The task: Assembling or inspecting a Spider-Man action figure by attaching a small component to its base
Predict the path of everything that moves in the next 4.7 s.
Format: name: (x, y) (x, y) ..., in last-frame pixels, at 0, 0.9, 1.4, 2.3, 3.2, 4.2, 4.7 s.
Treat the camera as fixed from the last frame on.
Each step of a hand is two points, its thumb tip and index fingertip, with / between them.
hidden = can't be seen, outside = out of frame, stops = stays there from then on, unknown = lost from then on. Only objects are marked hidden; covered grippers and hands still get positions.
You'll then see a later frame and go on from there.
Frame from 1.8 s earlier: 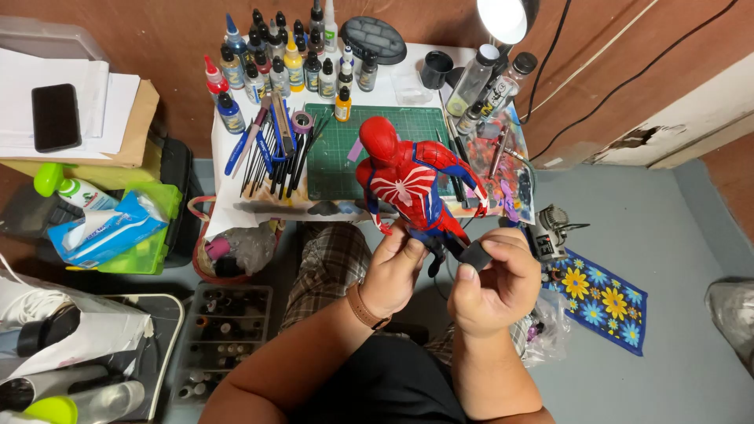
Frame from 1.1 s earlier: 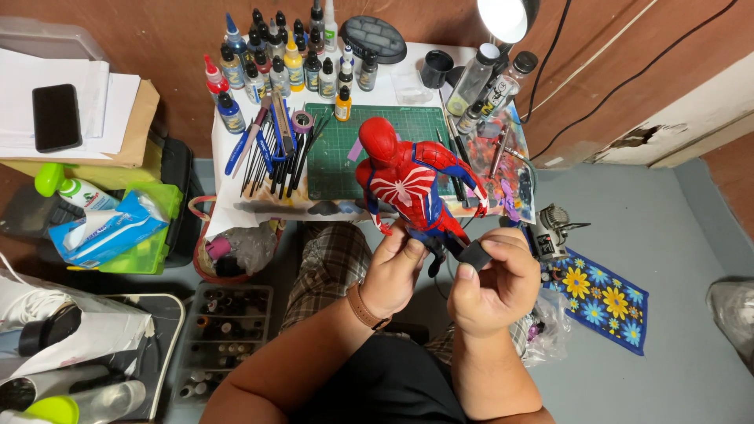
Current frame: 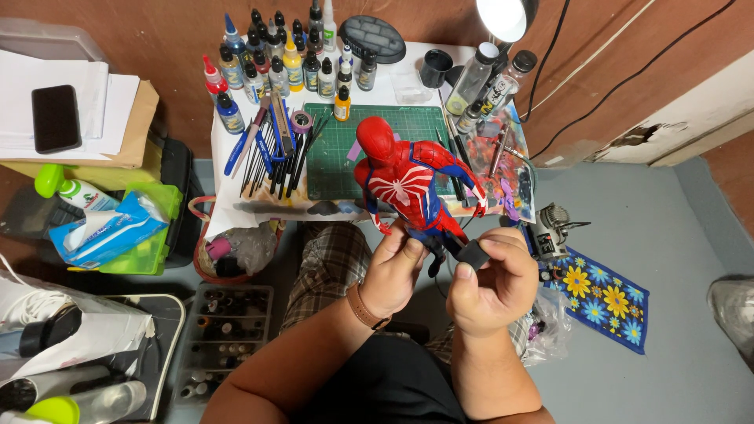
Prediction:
red and blue Spider-Man figure: (418, 212) (421, 212) (422, 211) (325, 187) (334, 205) (348, 207) (385, 221)
black bottle cap with brush applicator: (472, 254) (483, 261) (480, 258) (507, 216) (444, 150) (479, 143) (440, 286)
left hand: (417, 243)/(423, 221) (419, 238)/(426, 213) (420, 235)/(426, 207) (327, 219)/(334, 198) (316, 229)/(333, 214) (326, 231)/(345, 215) (370, 248)/(382, 225)
right hand: (459, 263)/(484, 247) (481, 282)/(507, 268) (479, 278)/(505, 263) (504, 219)/(518, 211) (440, 158)/(443, 138) (476, 151)/(476, 133) (431, 299)/(452, 278)

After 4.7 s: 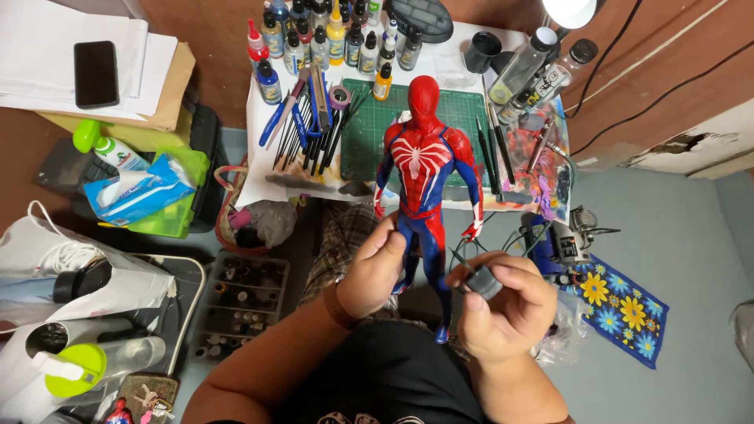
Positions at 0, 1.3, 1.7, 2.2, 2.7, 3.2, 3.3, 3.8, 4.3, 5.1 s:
red and blue Spider-Man figure: (419, 208) (426, 222) stops
black bottle cap with brush applicator: (482, 281) (464, 270) (464, 270) (464, 269) (465, 272) stops
right hand: (471, 293)/(496, 274) (452, 277)/(483, 268) (451, 279)/(483, 267) (451, 278)/(482, 264) (453, 280)/(482, 269) stops

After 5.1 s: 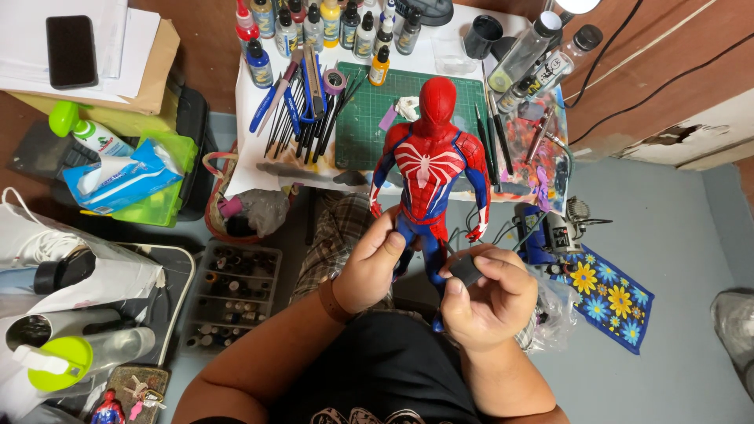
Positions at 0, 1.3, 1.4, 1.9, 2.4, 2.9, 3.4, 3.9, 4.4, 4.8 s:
red and blue Spider-Man figure: (423, 216) (380, 172) (381, 172) (381, 173) (407, 196) (410, 205) stops
black bottle cap with brush applicator: (465, 271) (470, 132) (471, 131) (507, 130) (465, 263) (457, 259) stops
left hand: (402, 232)/(420, 212) (359, 195)/(377, 175) (360, 196)/(377, 178) (361, 198)/(379, 177) (387, 223)/(406, 200) stops
right hand: (452, 279)/(481, 266) (464, 143)/(467, 127) (465, 142)/(468, 126) (501, 139)/(510, 119) (455, 273)/(480, 254) (446, 265)/(473, 252) stops

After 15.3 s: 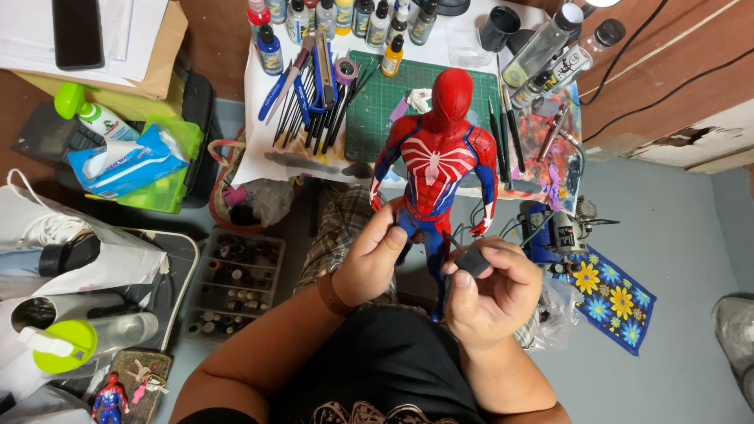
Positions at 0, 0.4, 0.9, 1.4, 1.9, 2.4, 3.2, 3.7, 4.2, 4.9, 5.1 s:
black bottle cap with brush applicator: (472, 261) (472, 263) (473, 264) (473, 264) (473, 264) (477, 268) (481, 275) (475, 265) stops
right hand: (464, 271)/(488, 259) (465, 271)/(488, 259) (465, 271)/(488, 259) (465, 271)/(487, 259) (464, 271)/(488, 259) (466, 274)/(490, 259) (469, 286)/(496, 268) (464, 271)/(489, 258) stops

